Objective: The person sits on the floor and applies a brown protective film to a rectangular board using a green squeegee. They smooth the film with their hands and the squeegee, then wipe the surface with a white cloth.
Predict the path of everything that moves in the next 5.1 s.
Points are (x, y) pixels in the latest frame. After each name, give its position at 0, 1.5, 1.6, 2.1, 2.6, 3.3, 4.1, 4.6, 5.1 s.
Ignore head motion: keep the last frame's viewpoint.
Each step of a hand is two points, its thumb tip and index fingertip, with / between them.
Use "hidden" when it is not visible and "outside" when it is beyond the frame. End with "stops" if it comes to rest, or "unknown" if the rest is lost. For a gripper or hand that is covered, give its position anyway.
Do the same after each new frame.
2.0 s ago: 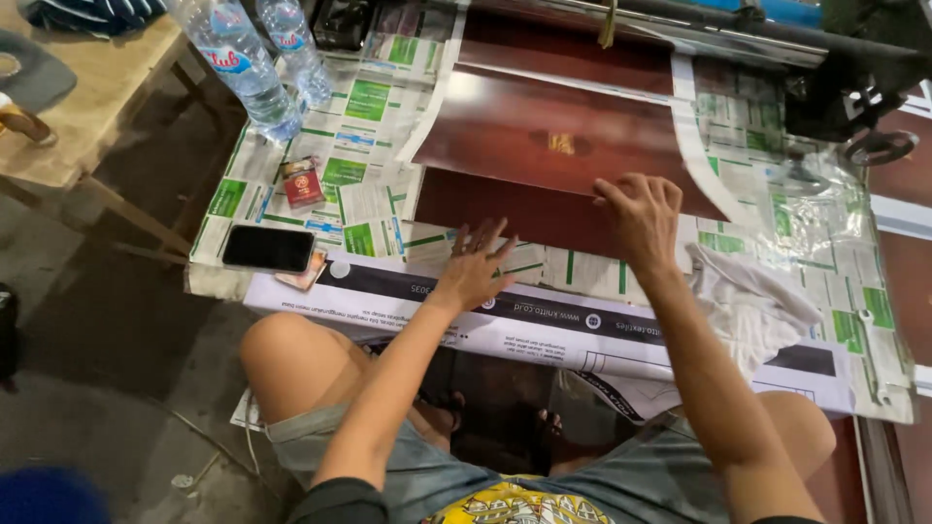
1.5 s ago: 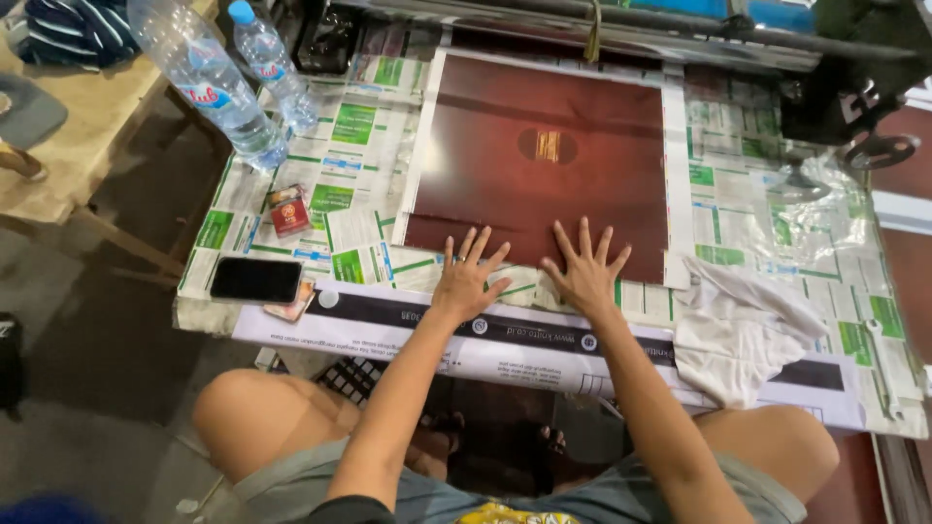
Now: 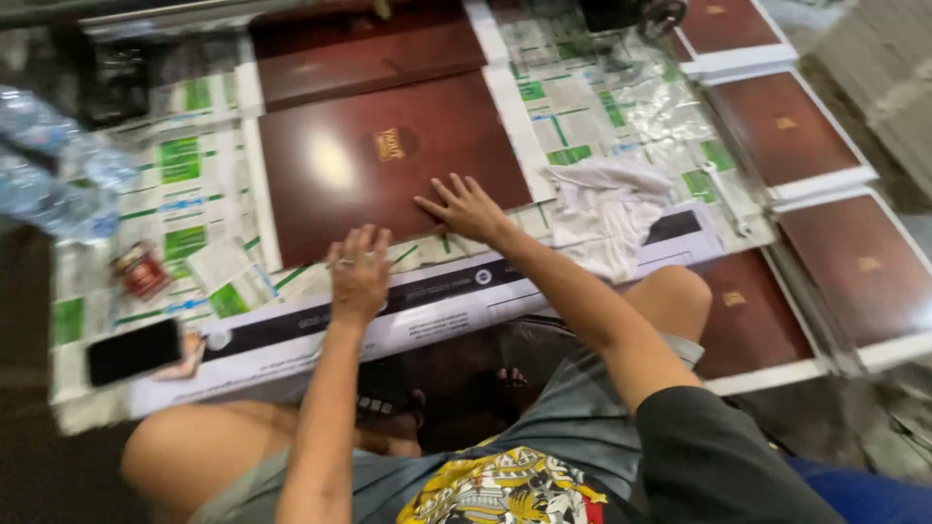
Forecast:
glossy maroon printed sheet: (390, 148) (373, 66) (373, 60) (356, 51) hidden hidden hidden hidden hidden
glossy maroon printed sheet: hidden (355, 145) (355, 145) (355, 145) (345, 128) (351, 86) (350, 47) (360, 20) (378, 7)
glossy maroon printed sheet: hidden hidden hidden hidden (411, 189) (411, 189) (411, 189) (411, 189) (401, 138)
left hand: (387, 260)/(384, 230) (401, 245)/(387, 209) (402, 248)/(388, 212) (394, 254)/(378, 222) (400, 256)/(379, 217) (401, 249)/(380, 216) (400, 254)/(381, 219) (398, 252)/(380, 216) (394, 251)/(380, 224)
right hand: (435, 230)/(417, 195) (419, 175)/(421, 136) (417, 167)/(419, 128) (421, 225)/(414, 176) (440, 172)/(432, 161) (424, 200)/(426, 160) (410, 172)/(415, 133) (400, 153)/(411, 112) (437, 218)/(422, 183)

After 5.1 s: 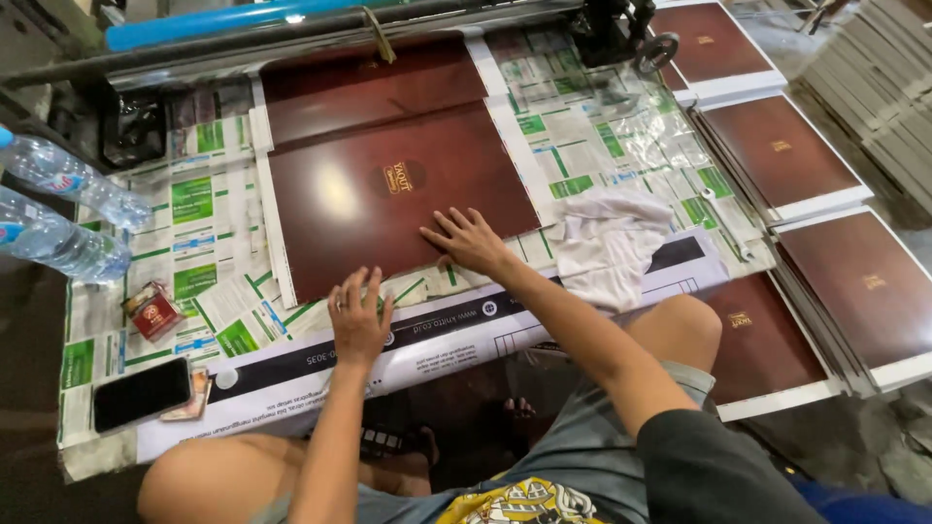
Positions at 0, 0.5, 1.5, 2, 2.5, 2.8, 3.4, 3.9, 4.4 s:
glossy maroon printed sheet: (398, 182) (389, 145) (382, 117) (377, 106) (362, 80) (362, 80) (362, 80) hidden hidden
glossy maroon printed sheet: hidden (395, 209) (395, 209) (395, 209) (395, 209) (383, 191) (360, 185) (361, 167) (358, 150)
left hand: (393, 299)/(378, 272) (404, 292)/(384, 255) (405, 303)/(384, 267) (402, 304)/(385, 272) (402, 301)/(381, 267) (398, 304)/(378, 276) (411, 306)/(391, 273) stops
right hand: (436, 261)/(420, 227) (425, 218)/(420, 197) (415, 221)/(417, 179) (407, 213)/(413, 170) (409, 246)/(409, 195) (435, 267)/(418, 231) (444, 253)/(432, 229) (433, 265)/(435, 224) (425, 253)/(428, 211)

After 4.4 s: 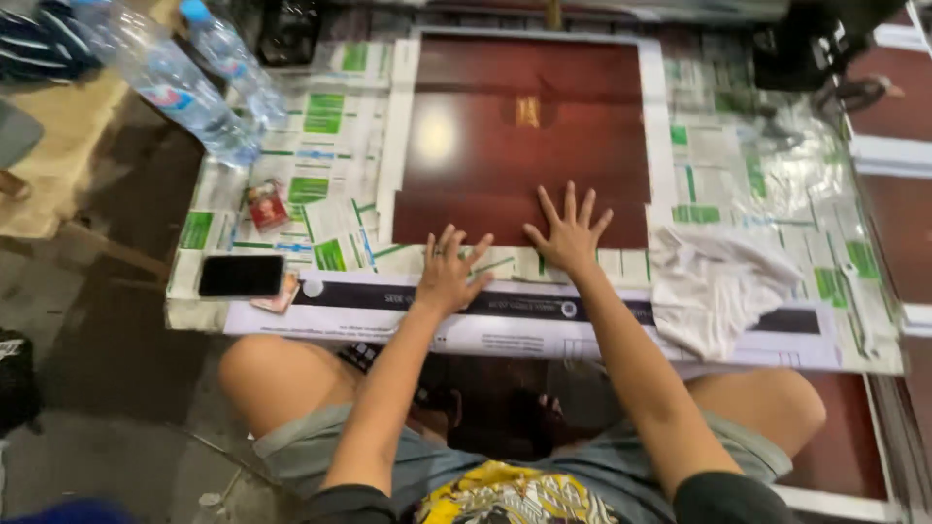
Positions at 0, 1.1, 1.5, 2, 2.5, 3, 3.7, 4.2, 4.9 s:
glossy maroon printed sheet: (527, 114) (532, 59) (546, 41) (546, 41) hidden hidden hidden hidden hidden
glossy maroon printed sheet: (510, 221) (510, 221) (527, 165) (541, 113) (556, 130) (541, 97) (541, 58) (550, 45) (550, 45)
glossy maroon printed sheet: hidden hidden hidden (519, 212) (519, 212) (519, 212) (519, 212) (519, 212) (542, 183)
left hand: (495, 283)/(490, 242) (473, 273)/(474, 246) (466, 267)/(474, 241) (473, 278)/(478, 246) (483, 280)/(482, 244) (487, 284)/(484, 249) (483, 282)/(480, 247) (484, 290)/(481, 253) (479, 300)/(484, 274)
right hand: (527, 235)/(545, 194) (519, 180)/(540, 140) (522, 255)/(528, 206) (581, 184)/(563, 160) (541, 246)/(554, 210) (542, 213)/(555, 176) (538, 170)/(553, 134) (529, 260)/(536, 203) (550, 246)/(544, 221)

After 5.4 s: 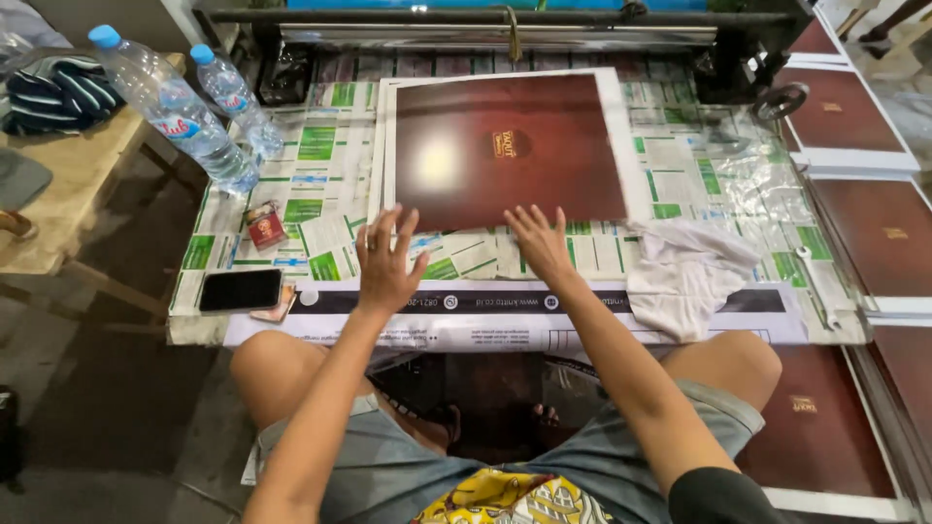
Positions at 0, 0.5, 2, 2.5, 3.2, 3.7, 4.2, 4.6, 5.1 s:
glossy maroon printed sheet: (504, 146) (501, 143) (494, 60) (497, 85) hidden hidden hidden hidden hidden
glossy maroon printed sheet: hidden hidden (474, 164) (488, 166) (496, 131) (502, 145) (490, 118) (487, 96) (480, 78)
right hand: (515, 235)/(511, 210) (508, 249)/(518, 211) (479, 203)/(496, 161) (493, 239)/(490, 210) (521, 192)/(509, 176) (524, 204)/(514, 194) (499, 218)/(512, 181) (496, 193)/(509, 157) (578, 181)/(604, 168)

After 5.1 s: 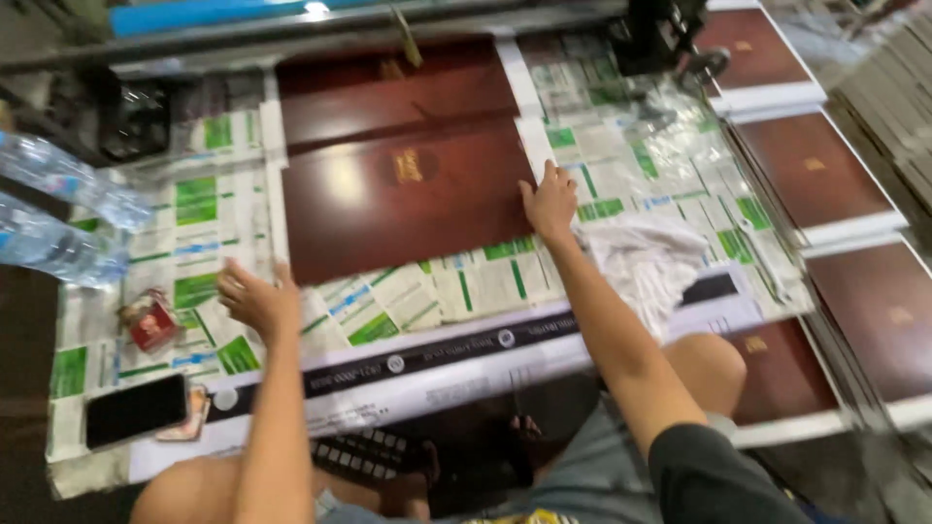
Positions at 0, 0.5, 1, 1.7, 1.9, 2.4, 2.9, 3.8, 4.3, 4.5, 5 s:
glossy maroon printed sheet: (408, 186) (400, 189) (402, 211) (420, 249) (410, 236) (392, 194) (380, 141) (371, 116) (371, 116) hidden hidden
glossy maroon printed sheet: hidden hidden hidden hidden hidden hidden (424, 259) (418, 211) (406, 197) (405, 192) (398, 161)
left hand: (290, 267)/(237, 265) (295, 267)/(269, 268) (317, 296)/(274, 302) (389, 346)/(370, 307) (375, 328)/(375, 303) (400, 330)/(391, 301) (400, 330)/(392, 304) (414, 346)/(408, 318) (427, 343)/(411, 304) (427, 341)/(410, 302) (412, 333)/(409, 304)
right hand: (517, 188)/(542, 169) (531, 203)/(556, 197) (541, 232)/(566, 219) (484, 319)/(472, 276) (488, 296)/(471, 268) (462, 284)/(453, 248) (441, 243)/(441, 201) (458, 290)/(441, 258) (452, 291)/(440, 262) (440, 304)/(441, 261) (428, 266)/(434, 220)

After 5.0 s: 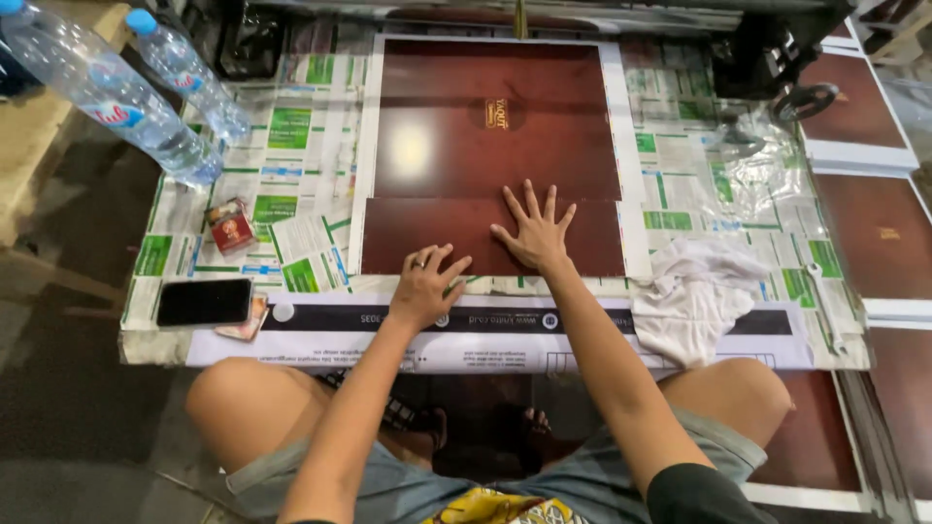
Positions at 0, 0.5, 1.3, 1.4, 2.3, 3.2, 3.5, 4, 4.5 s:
white cloth: (696, 298) (696, 298) (711, 282) (718, 270) (602, 118) (698, 283) stops
glossy maroon printed sheet: (495, 115) (497, 84) (503, 80) (503, 80) hidden hidden hidden hidden hidden
glossy maroon printed sheet: (488, 236) (488, 236) (488, 236) (488, 236) (495, 157) (502, 179) (502, 179) (502, 179) (494, 183)
left hand: (465, 283)/(469, 255) (464, 279)/(461, 246) (464, 279)/(463, 245) (464, 278)/(463, 240) (454, 275)/(451, 234) (443, 272)/(448, 238) (417, 254)/(436, 234) (433, 255)/(457, 239) (470, 293)/(464, 253)
right hand: (492, 227)/(507, 184) (491, 197)/(508, 157) (686, 261)/(722, 256) (719, 251)/(731, 252) (555, 112)/(591, 99) (591, 263)/(623, 225) (543, 267)/(553, 230) (513, 269)/(517, 225) (515, 273)/(502, 241)

